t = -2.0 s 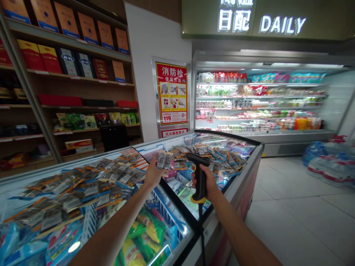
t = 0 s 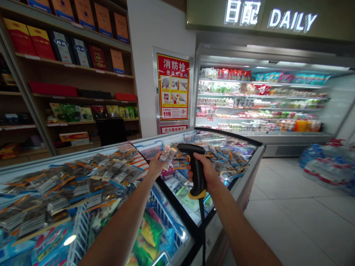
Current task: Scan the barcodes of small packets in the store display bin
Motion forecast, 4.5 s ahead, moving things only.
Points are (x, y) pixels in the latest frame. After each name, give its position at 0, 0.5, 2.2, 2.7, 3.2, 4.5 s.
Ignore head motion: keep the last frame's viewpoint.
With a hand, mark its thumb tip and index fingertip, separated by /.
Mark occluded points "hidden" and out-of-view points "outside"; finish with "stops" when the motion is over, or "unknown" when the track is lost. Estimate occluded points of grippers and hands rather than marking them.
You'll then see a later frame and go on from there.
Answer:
black and yellow barcode scanner: (196, 169) (201, 168) (211, 179) (215, 176) (201, 173) (194, 181)
small clear snack packet with barcode label: (168, 156) (168, 156) (173, 161) (166, 159) hidden hidden
left hand: (165, 163)/(166, 153) (165, 163)/(166, 153) (172, 163)/(171, 159) (166, 161)/(166, 157) unknown
right hand: (194, 154)/(189, 161) (196, 151)/(190, 158) (199, 169)/(204, 179) (206, 161)/(206, 169) (199, 159)/(195, 164) (194, 167)/(187, 171)

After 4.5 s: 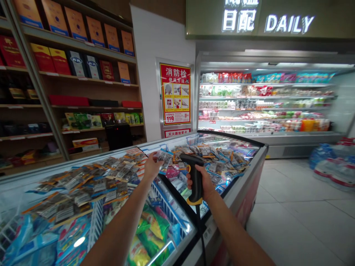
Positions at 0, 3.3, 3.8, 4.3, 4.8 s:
black and yellow barcode scanner: (195, 178) (193, 184) (200, 182) (208, 178) (207, 179)
small blue-edged snack packet: (163, 158) (160, 159) (160, 158) (168, 156) (170, 158)
left hand: (162, 162)/(158, 153) (152, 163)/(152, 155) (155, 165)/(154, 155) (169, 160)/(169, 154) (169, 164)/(167, 155)
right hand: (195, 166)/(189, 170) (190, 170)/(186, 176) (197, 168)/(192, 174) (207, 166)/(201, 171) (206, 167)/(200, 172)

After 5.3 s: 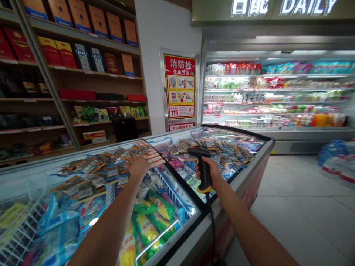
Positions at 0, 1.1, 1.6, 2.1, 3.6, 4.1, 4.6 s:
black and yellow barcode scanner: (204, 169) (186, 172) (206, 171) (218, 167) (202, 166) (201, 165) (209, 168)
right hand: (202, 158)/(196, 162) (181, 158)/(179, 165) (201, 157)/(197, 163) (215, 153)/(212, 159) (198, 154)/(196, 159) (199, 154)/(195, 159) (206, 154)/(203, 159)

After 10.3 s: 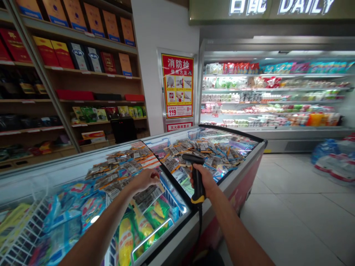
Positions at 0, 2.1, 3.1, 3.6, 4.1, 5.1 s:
black and yellow barcode scanner: (197, 177) (199, 178) (189, 180) (192, 178) (200, 174) (203, 174)
small orange-edged snack packet: hidden hidden (132, 184) (151, 164) (168, 151) (174, 150)
left hand: (159, 179)/(156, 176) (157, 157)/(158, 154) (134, 179)/(130, 179) (143, 163)/(144, 164) (165, 157)/(164, 156) (176, 155)/(177, 155)
right hand: (193, 164)/(191, 170) (196, 164)/(192, 169) (185, 166)/(183, 172) (188, 164)/(185, 170) (199, 160)/(194, 165) (200, 160)/(196, 165)

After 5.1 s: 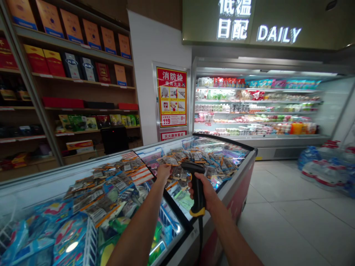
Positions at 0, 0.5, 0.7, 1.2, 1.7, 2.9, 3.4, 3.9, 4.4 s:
black and yellow barcode scanner: (197, 188) (186, 190) (184, 191) (185, 192) (188, 189) (195, 182) (195, 178) (187, 176) (195, 177)
small blue-edged snack packet: hidden hidden hidden (123, 177) (151, 169) (166, 166) (168, 165) (164, 165) (164, 163)
right hand: (194, 173)/(190, 179) (184, 175)/(180, 181) (182, 176)/(178, 182) (182, 176)/(179, 182) (186, 173)/(182, 178) (193, 166)/(188, 172) (194, 164)/(189, 169) (187, 163)/(182, 168) (194, 164)/(190, 169)

